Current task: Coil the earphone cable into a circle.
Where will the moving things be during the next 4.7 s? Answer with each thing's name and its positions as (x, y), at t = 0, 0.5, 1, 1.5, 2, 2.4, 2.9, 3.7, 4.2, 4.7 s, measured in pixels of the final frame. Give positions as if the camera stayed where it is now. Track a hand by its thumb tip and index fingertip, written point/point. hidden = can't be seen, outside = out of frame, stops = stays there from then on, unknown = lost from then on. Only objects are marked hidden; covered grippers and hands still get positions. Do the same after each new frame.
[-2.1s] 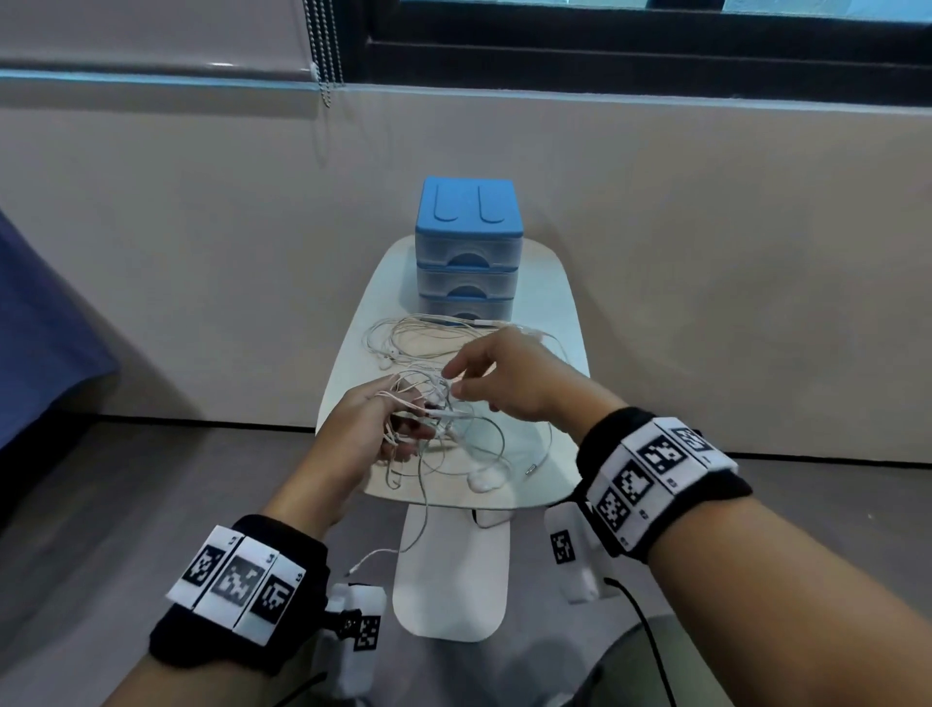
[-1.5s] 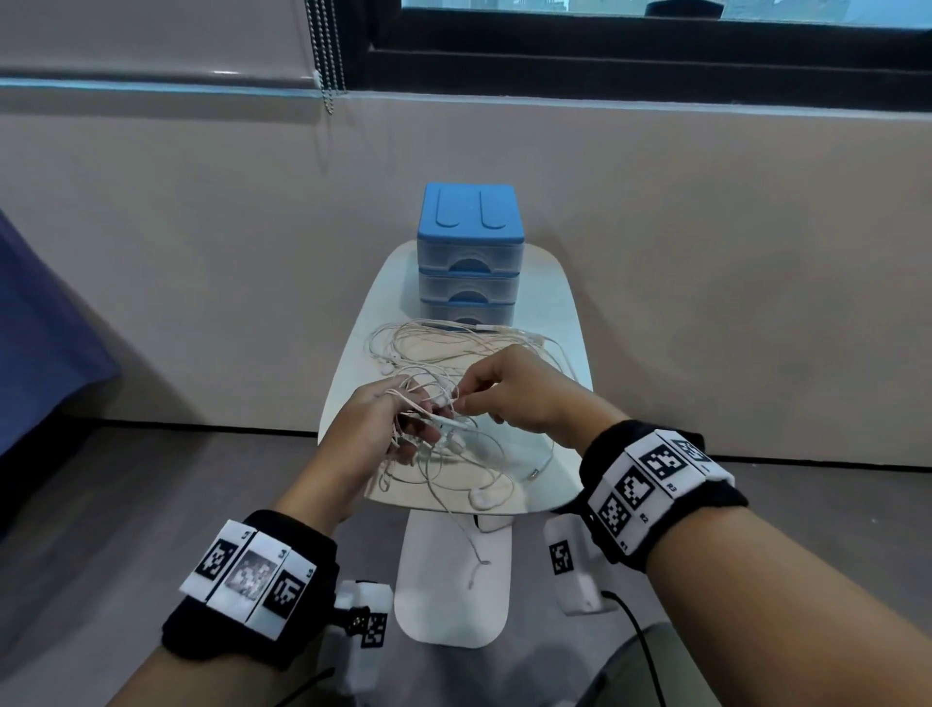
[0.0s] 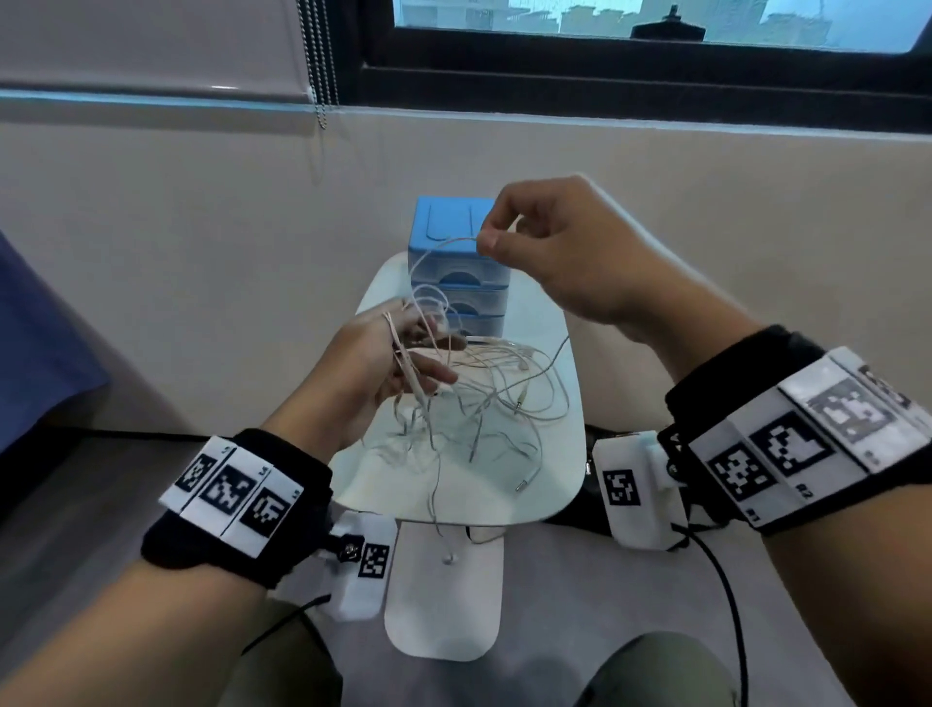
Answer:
tangled white earphones: (417, 367) (382, 317) (407, 323) (441, 345) (394, 306) (422, 308) (395, 356) (334, 331) (468, 385) (416, 390)
left hand: (416, 311)/(436, 327) (380, 268)/(390, 281) (426, 266)/(448, 295) (450, 294)/(468, 324) (384, 238)/(409, 259) (407, 246)/(436, 273) (389, 322)/(402, 341) (322, 307)/(342, 317) (483, 321)/(503, 353) (446, 346)/(444, 372)
right hand: (480, 233)/(494, 253) (687, 163)/(701, 165) (652, 376)/(643, 349) (512, 343)/(511, 368) (677, 315)/(686, 335) (535, 361)/(530, 333) (552, 256)/(517, 255) (712, 280)/(713, 285) (508, 183)/(505, 239) (664, 256)/(664, 261)

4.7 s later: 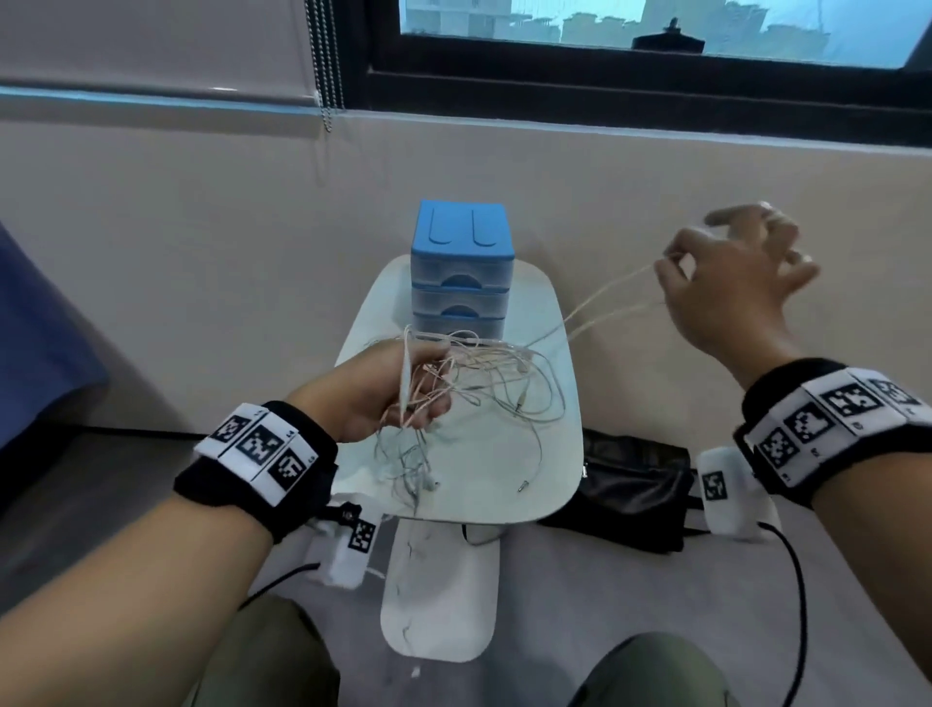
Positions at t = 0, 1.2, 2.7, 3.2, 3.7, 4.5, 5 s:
tangled white earphones: (418, 391) (437, 404) (439, 408) (435, 403) (457, 396) (461, 410) (475, 405)
left hand: (448, 348)/(446, 373) (443, 360)/(442, 366) (459, 402)/(457, 363) (448, 392)/(442, 356) (483, 410)/(480, 346) (467, 401)/(499, 366) (469, 382)/(482, 322)
right hand: (661, 262)/(662, 268) (498, 484)/(509, 470) (477, 382)/(479, 384) (435, 425)/(454, 440) (509, 354)/(512, 373) (467, 362)/(479, 394) (498, 424)/(477, 417)

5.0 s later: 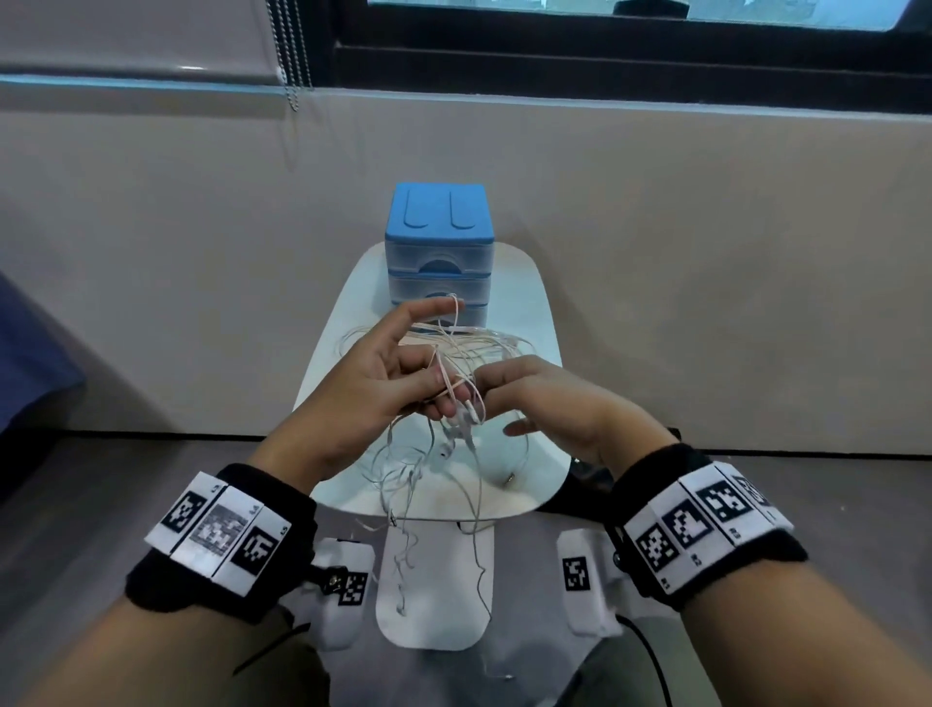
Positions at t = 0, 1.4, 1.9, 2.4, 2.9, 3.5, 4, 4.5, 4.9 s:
tangled white earphones: (454, 396) (435, 354) (419, 355) (433, 365) (378, 333) (393, 324) (421, 335) (406, 367) (405, 345)
left hand: (447, 373)/(458, 308) (427, 364)/(429, 361) (420, 279)/(453, 326) (499, 295)/(479, 336) (426, 282)/(410, 317) (462, 225)/(444, 284) (476, 244)/(464, 295) (436, 304)/(418, 341) (427, 256)/(439, 292)
right hand: (480, 415)/(458, 409) (515, 253)/(511, 277) (491, 233)/(493, 276) (487, 318)/(473, 263) (930, 32)/outside (649, 124)/(652, 151) (477, 292)/(494, 331) outside (608, 376)/(631, 376)

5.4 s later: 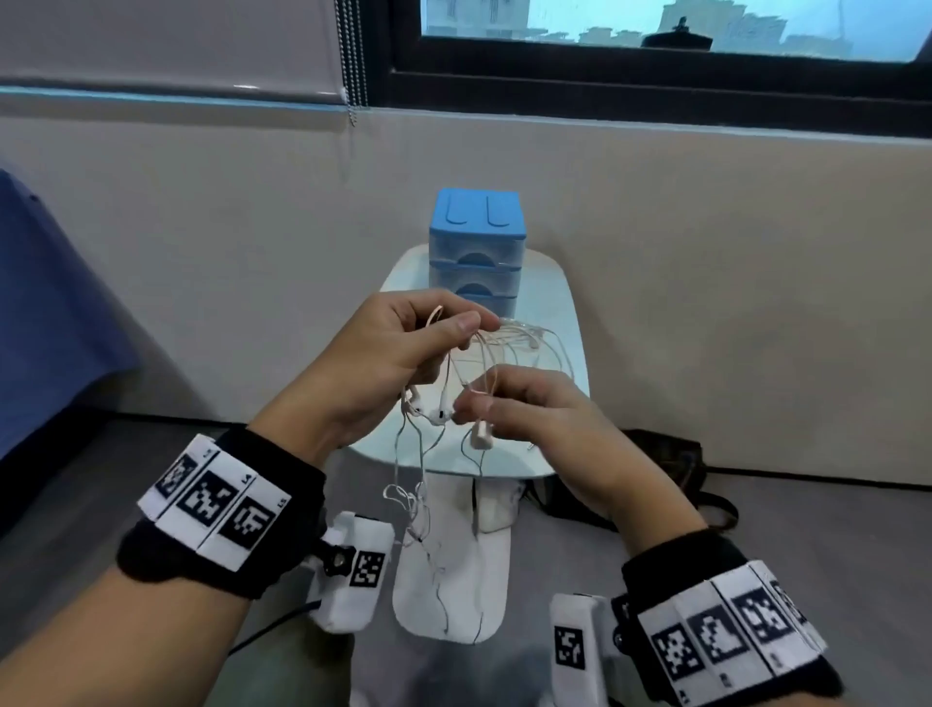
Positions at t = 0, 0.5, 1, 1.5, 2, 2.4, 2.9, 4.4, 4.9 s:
tangled white earphones: (449, 382) (462, 380) (470, 363) (458, 374) (459, 380) (435, 427) (420, 429) (469, 378) (474, 354)
left hand: (470, 320)/(488, 328) (468, 362)/(447, 390) (465, 324)/(470, 348) (483, 360)/(477, 368) (469, 357)/(485, 339) (433, 366)/(447, 341) (421, 370)/(434, 349) (457, 351)/(478, 352) (461, 311)/(486, 315)
right hand: (475, 403)/(466, 410) (513, 410)/(512, 403) (518, 392)/(508, 403) (507, 354)/(509, 375) (535, 352)/(539, 374) (461, 426)/(461, 409) (465, 462)/(463, 382) (565, 274)/(570, 301) (600, 269)/(605, 286)

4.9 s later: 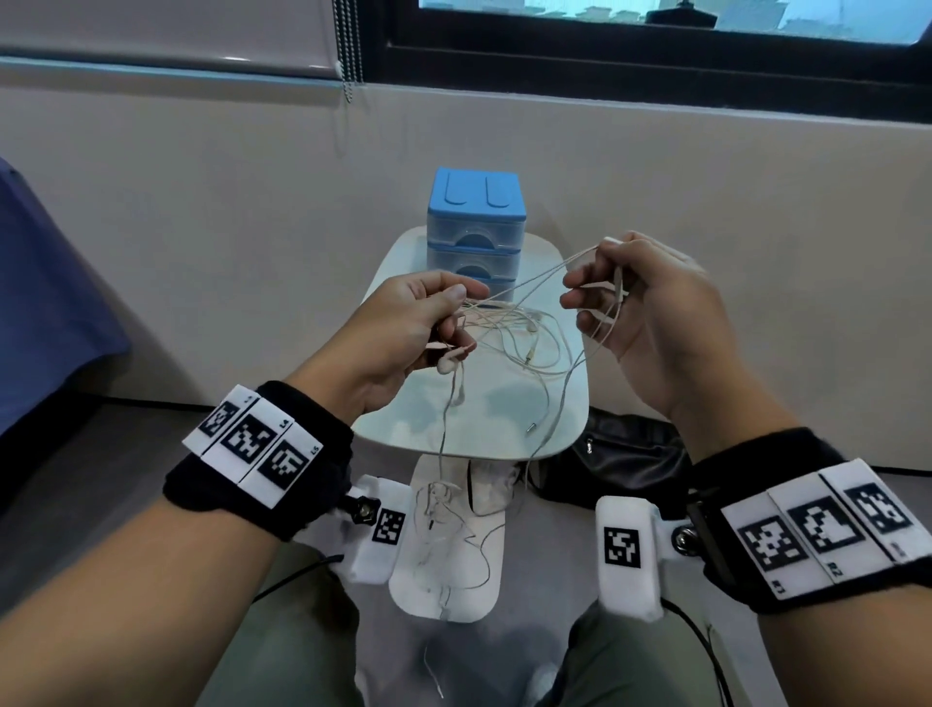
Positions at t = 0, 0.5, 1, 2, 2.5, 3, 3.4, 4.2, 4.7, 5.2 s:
tangled white earphones: (473, 335) (487, 317) (447, 269) (513, 256) (435, 248) (490, 316) (529, 307) (437, 322) (490, 317) (443, 267)
left hand: (460, 291)/(486, 296) (493, 286)/(492, 288) (436, 252)/(437, 274) (574, 237)/(563, 236) (418, 252)/(420, 305) (534, 314)/(545, 364) (574, 296)/(594, 338) (467, 293)/(462, 317) (491, 267)/(483, 296) (420, 251)/(431, 263)
right hand: (602, 249)/(608, 266) (626, 178)/(618, 200) (718, 89)/(705, 106) (585, 210)/(554, 226) (669, 233)/(657, 283) outside/(506, 65) outside/(563, 29) (639, 347)/(633, 366) (468, 338)/(472, 333) (543, 253)/(562, 289)

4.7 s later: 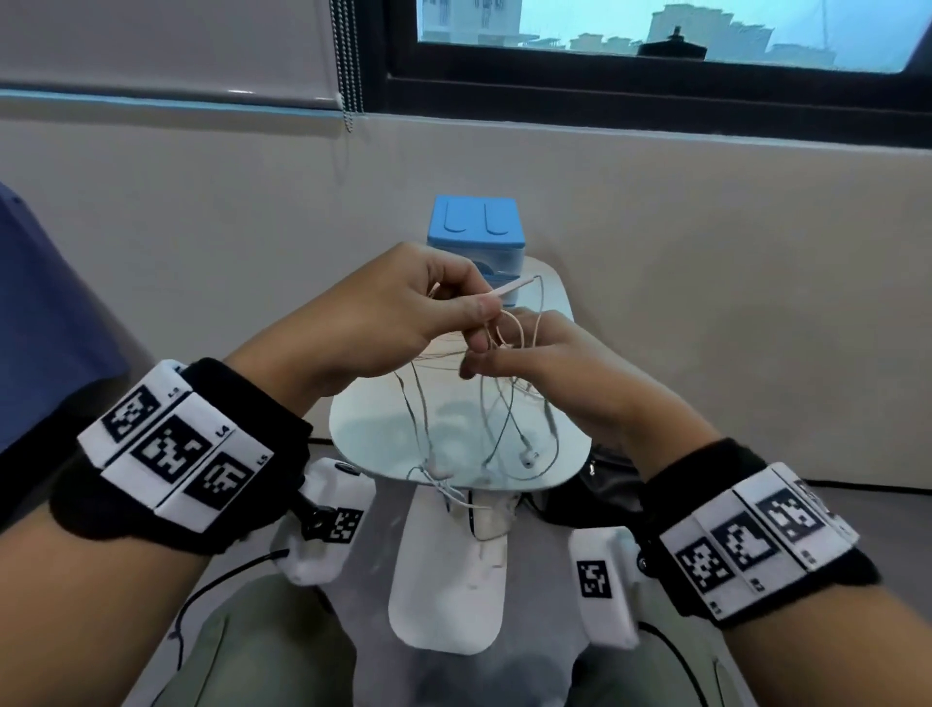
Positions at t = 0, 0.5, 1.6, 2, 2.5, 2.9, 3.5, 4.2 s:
tangled white earphones: (492, 350) (444, 298) (464, 355) (498, 387) (488, 397) stops
left hand: (493, 301)/(485, 329) (421, 282)/(432, 293) (464, 313)/(508, 302) (500, 367)/(484, 333) (477, 390)/(483, 412) (460, 396)/(479, 393) (474, 386)/(489, 394) (468, 387)/(484, 377)
right hand: (470, 370)/(474, 366) (544, 283)/(564, 320) (481, 388)/(457, 357) (535, 294)/(516, 329) (530, 327)/(508, 360) (506, 370)/(507, 390) (500, 380)/(496, 379) (523, 368)/(506, 380)

